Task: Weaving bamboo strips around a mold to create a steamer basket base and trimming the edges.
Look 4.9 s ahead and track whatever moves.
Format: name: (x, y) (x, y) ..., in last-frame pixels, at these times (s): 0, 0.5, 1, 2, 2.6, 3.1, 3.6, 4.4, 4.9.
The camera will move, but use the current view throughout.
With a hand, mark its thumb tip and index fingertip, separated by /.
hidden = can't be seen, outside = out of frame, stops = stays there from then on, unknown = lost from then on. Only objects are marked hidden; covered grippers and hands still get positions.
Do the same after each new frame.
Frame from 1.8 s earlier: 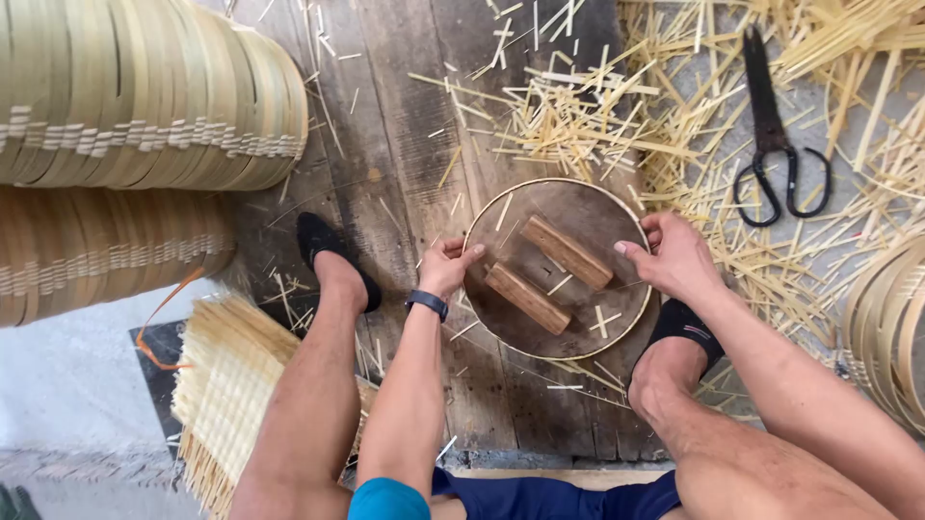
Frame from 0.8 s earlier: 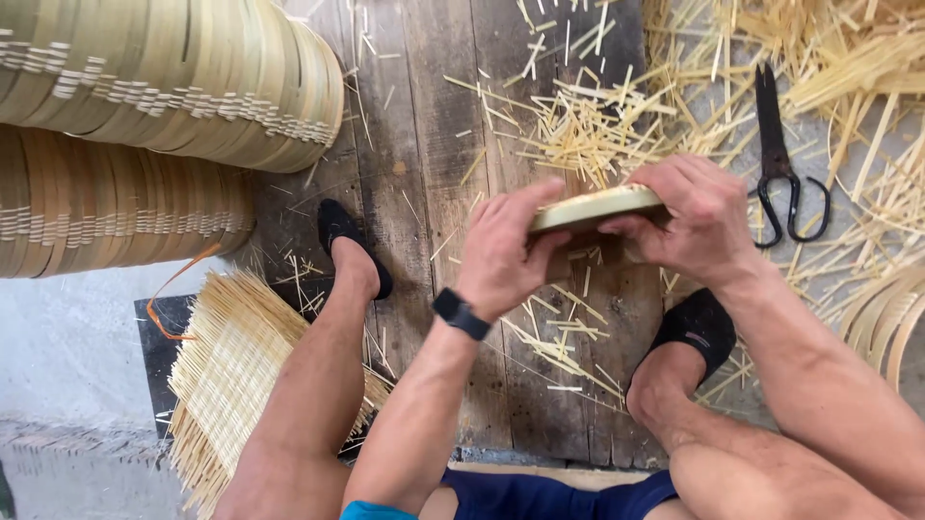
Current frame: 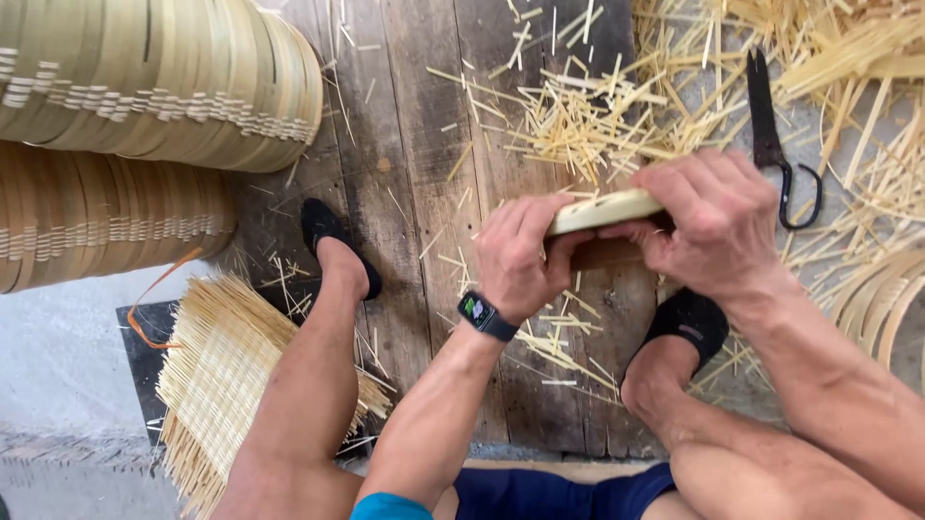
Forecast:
round wooden mold with two handles: (604, 243) (600, 252) (606, 229) (610, 198) hidden hidden hidden (553, 337) (553, 337)
round woven bamboo tray: (604, 211) (607, 226) (603, 210) (533, 155) (582, 223) (578, 251) (571, 251) (551, 220) (558, 230)
left hand: (577, 225)/(569, 198) (553, 257)/(562, 225) (566, 224)/(570, 192) (605, 226)/(562, 156) (555, 178)/(528, 141) (565, 224)/(540, 183) (566, 213)/(524, 163) (429, 234)/(406, 206) (467, 272)/(457, 246)
right hand: (601, 219)/(642, 182) (627, 255)/(648, 176) (614, 214)/(632, 181) (613, 305)/(679, 195) (616, 191)/(641, 173) (584, 236)/(618, 189) (591, 234)/(629, 162) (685, 201)/(684, 178) (653, 253)/(664, 244)

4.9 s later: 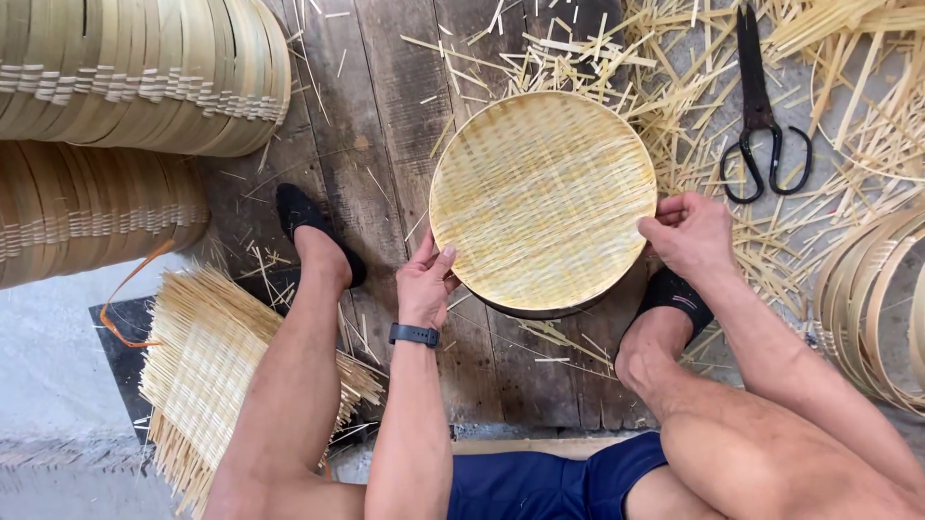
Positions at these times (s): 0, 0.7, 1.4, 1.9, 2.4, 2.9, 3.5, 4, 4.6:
round wooden mold with two handles: (543, 312) (543, 312) (543, 312) (540, 214) (533, 172) (530, 164) hidden hidden hidden
round woven bamboo tray: (543, 201) (537, 198) outside outside hidden hidden hidden hidden hidden
square woven bamboo mat: (211, 373) (211, 373) (211, 373) (211, 373) (188, 339) (379, 247) (537, 170) (535, 168) (516, 168)
left hand: (452, 249)/(440, 223) (552, 314)/(569, 283) (419, 103)/(435, 86) (316, 220)/(300, 185) (175, 393)/(174, 340) unknown
right hand: (640, 222)/(651, 213) (642, 205)/(650, 212) (696, 264)/(694, 261) (626, 254)/(634, 274) (611, 197)/(615, 214) (646, 182)/(643, 185) (633, 174)/(628, 173) (631, 172)/(626, 169) (902, 153)/(913, 144)

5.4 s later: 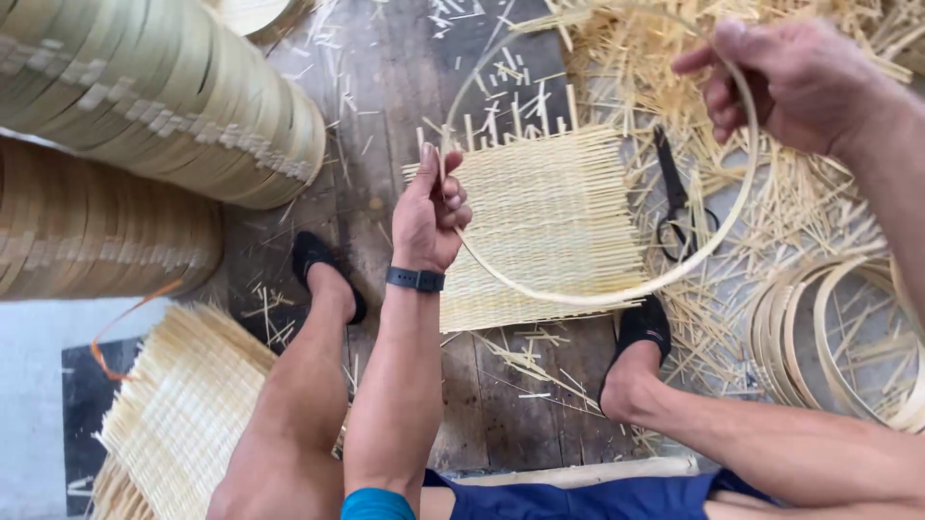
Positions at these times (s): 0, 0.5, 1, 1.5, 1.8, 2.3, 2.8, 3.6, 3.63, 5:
square woven bamboo mat: (538, 228) (538, 228) (538, 228) (538, 228) (538, 228) (538, 228) (538, 228) (534, 218) (535, 221) (524, 207)
thin bamboo hoop: (600, 153) (521, 166) (516, 222) (519, 225) (517, 230) (521, 228) (519, 232) (533, 225) (534, 228) (521, 212)
left hand: (425, 147)/(455, 156) (397, 179)/(416, 190) (436, 240)/(430, 229) (438, 245)/(433, 240) (437, 246)/(433, 238) (440, 249)/(436, 243) (440, 248)/(435, 242) (497, 153)/(495, 153) stops
right hand: (726, 18)/(689, 59) (634, 122)/(616, 141) (590, 205)/(595, 199) (592, 207)/(597, 203) (592, 216)/(601, 212) (595, 217)/(601, 215) (586, 223)/(602, 201) (529, 307)/(532, 324) (530, 303)/(531, 314) (513, 158)/(513, 131)

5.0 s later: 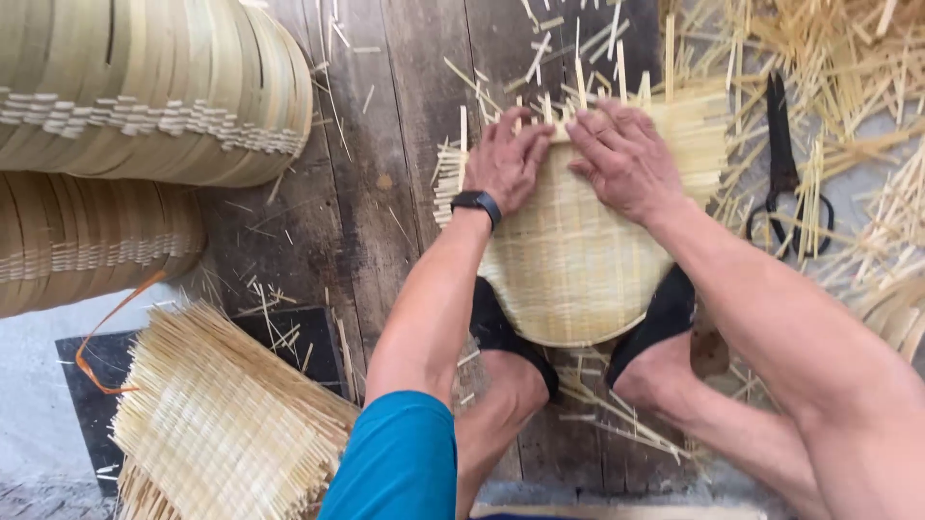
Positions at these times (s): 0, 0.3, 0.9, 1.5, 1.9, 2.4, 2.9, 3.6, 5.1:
square woven bamboo mat: (578, 224) (576, 234) (574, 244) (570, 233) (592, 307) (592, 307) (592, 307) (565, 220) (574, 263)
thin bamboo hoop: (575, 238) (573, 240) (574, 248) (571, 236) (593, 314) (593, 314) (593, 314) (566, 224) (576, 263)
large black scissors: (783, 173) (783, 173) (783, 173) (783, 173) (783, 173) (783, 173) (783, 173) (783, 173) (749, 199)
left hand: (548, 139)/(547, 132) (548, 134)/(535, 154) (546, 140)/(524, 159) (460, 167)/(463, 168) (406, 322)/(412, 305) outside outside/(431, 487) (409, 241)/(434, 226) (613, 276)/(533, 206)
right hand: (571, 163)/(574, 123) (573, 139)/(572, 141) (622, 141)/(630, 180) (676, 128)/(659, 151) (847, 311)/(808, 312) (689, 306)/(677, 305) outside (676, 237)/(691, 232) (742, 268)/(788, 234)

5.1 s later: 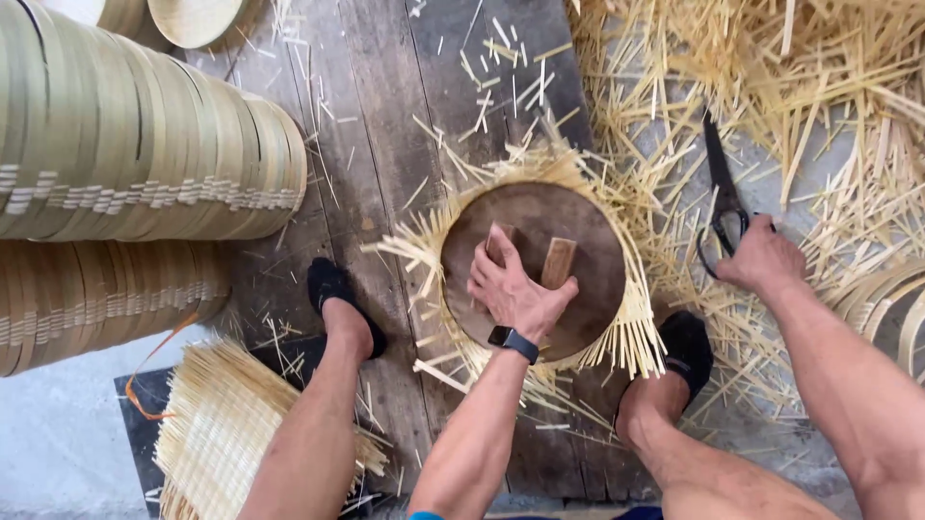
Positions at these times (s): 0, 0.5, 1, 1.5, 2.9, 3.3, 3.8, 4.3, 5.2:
large black scissors: (726, 199) (690, 254) (639, 221) (659, 212) (615, 215) (629, 227) (629, 227) (623, 217) (644, 212)
left hand: (571, 281)/(488, 225) (576, 282)/(503, 220) (577, 286)/(506, 222) (573, 304)/(521, 224) (569, 238)/(476, 253) (584, 252)/(487, 252) (585, 252)/(486, 252) (592, 281)/(501, 240) (566, 314)/(539, 241)
right hand: (724, 266)/(767, 229) (694, 289)/(735, 253) (673, 245)/(695, 240) (696, 221)/(719, 231) (657, 248)/(676, 216) (667, 260)/(693, 228) (650, 252)/(694, 227) (649, 231)/(686, 219) (662, 238)/(683, 203)

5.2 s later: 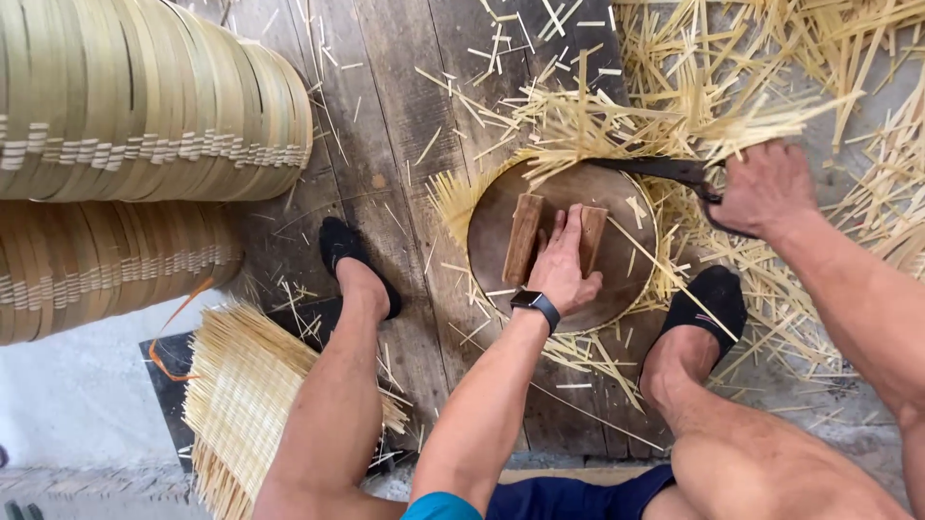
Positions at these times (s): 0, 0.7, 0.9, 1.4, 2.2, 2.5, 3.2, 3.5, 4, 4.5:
round wooden mold with two handles: (561, 246) (561, 249) (561, 252) (560, 252) (557, 256) (556, 259) (560, 261) (556, 261) (557, 263) (563, 277)
square woven bamboo mat: (561, 246) (561, 249) (561, 252) (560, 252) (557, 256) (556, 259) (560, 261) (556, 261) (557, 263) (563, 277)
thin bamboo hoop: (561, 246) (561, 249) (561, 252) (560, 252) (557, 256) (556, 259) (560, 261) (556, 261) (557, 263) (563, 277)
large black scissors: (682, 170) (676, 186) (686, 191) (682, 183) (665, 180) (623, 186) (640, 184) (680, 174) (650, 195) (626, 191)
left hand: (596, 280)/(568, 204) (583, 291)/(581, 218) (583, 290)/(592, 223) (573, 299)/(601, 249) (556, 319)/(589, 284) (603, 235)/(513, 230) (606, 284)/(547, 216) (599, 293)/(555, 217) (584, 307)/(574, 227) (552, 335)/(603, 285)
right hand: (702, 198)/(727, 159) (699, 199)/(740, 200) (701, 203)/(738, 195) (707, 209)/(743, 185) (703, 199)/(725, 198) (675, 206)/(699, 175) (681, 208)/(706, 177) (711, 200)/(756, 185) (701, 205)/(728, 211) (665, 217)/(692, 170)

